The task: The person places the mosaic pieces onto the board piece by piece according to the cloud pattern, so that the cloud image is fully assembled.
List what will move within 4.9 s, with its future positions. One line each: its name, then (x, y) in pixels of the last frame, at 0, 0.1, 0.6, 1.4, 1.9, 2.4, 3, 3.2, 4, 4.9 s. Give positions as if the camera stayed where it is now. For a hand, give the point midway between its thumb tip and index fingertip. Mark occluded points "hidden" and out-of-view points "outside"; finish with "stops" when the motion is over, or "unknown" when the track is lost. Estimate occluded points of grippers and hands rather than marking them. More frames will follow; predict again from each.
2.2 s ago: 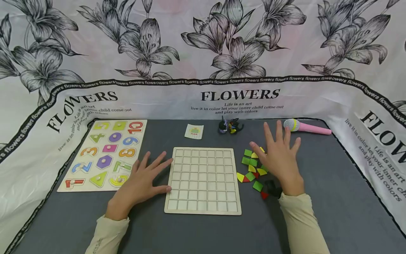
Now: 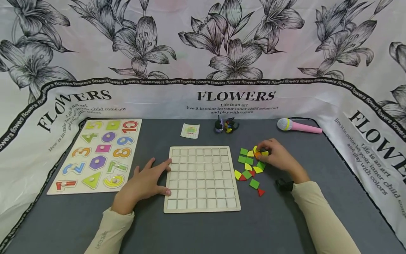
orange square tile: (258, 155) (258, 155) (261, 155) (250, 152) (219, 148) (199, 157) stops
right hand: (259, 154) (258, 155) (261, 158) (251, 149) (222, 146) (203, 154) (201, 158) (203, 157) (248, 149) (254, 149)

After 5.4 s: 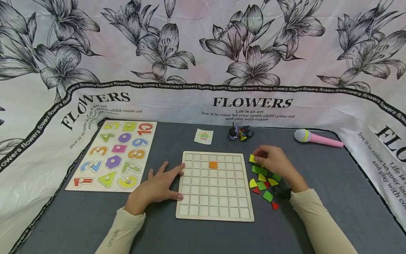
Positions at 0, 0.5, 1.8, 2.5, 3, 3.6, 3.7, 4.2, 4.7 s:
yellow quarter-circle tile: (252, 159) (234, 160) (221, 165) stops
yellow quarter-circle tile: (265, 164) (265, 164) (265, 164) (265, 164) (265, 164) (259, 161) (256, 162) (240, 166) (233, 171)
right hand: (256, 157) (238, 158) (225, 164) (254, 158) (266, 164) (262, 160) (258, 160) (244, 164) (237, 169)

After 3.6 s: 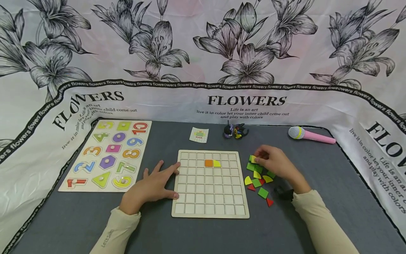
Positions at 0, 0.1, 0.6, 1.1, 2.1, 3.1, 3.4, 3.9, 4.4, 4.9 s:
yellow quarter-circle tile: (254, 159) (250, 160) (235, 164) (228, 170) (225, 171) stops
yellow quarter-circle tile: (279, 168) (279, 168) (279, 168) (279, 168) (279, 168) hidden hidden (280, 168) (270, 166) (248, 171)
right hand: (257, 158) (253, 158) (239, 162) (232, 167) (227, 170) (260, 167) (275, 165) (280, 168) (271, 164) (251, 169)

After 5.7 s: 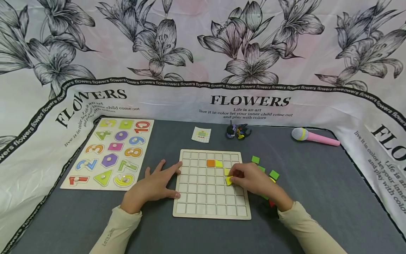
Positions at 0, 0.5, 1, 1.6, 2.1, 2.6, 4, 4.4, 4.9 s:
yellow quarter-circle tile: (250, 182) (250, 182) (250, 182) (250, 182) (250, 182) (249, 178) (201, 163) stops
right hand: (232, 178) (228, 181) (231, 179) (236, 175) (252, 178) (251, 177) (205, 160) stops

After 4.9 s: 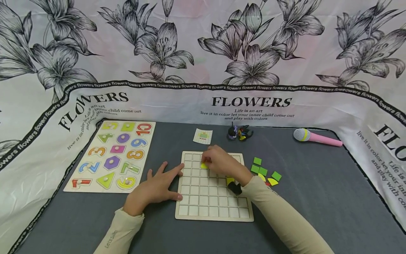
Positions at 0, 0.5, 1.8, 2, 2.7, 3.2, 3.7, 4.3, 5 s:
yellow quarter-circle tile: hidden hidden hidden (257, 172) (214, 170) (195, 173) stops
right hand: (208, 162) (233, 157) (262, 177) (255, 173) (217, 168) (198, 170) (197, 172) (216, 172) (274, 178)

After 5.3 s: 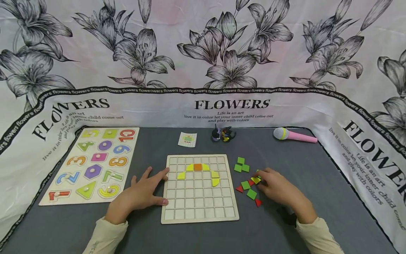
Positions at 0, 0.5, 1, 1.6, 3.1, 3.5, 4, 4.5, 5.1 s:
yellow quarter-circle tile: (256, 180) (259, 181) (247, 176) (218, 175) (183, 181) (179, 184) stops
right hand: (257, 181) (259, 182) (247, 176) (221, 175) (186, 177) (183, 180) (181, 181) (183, 182) (184, 182)

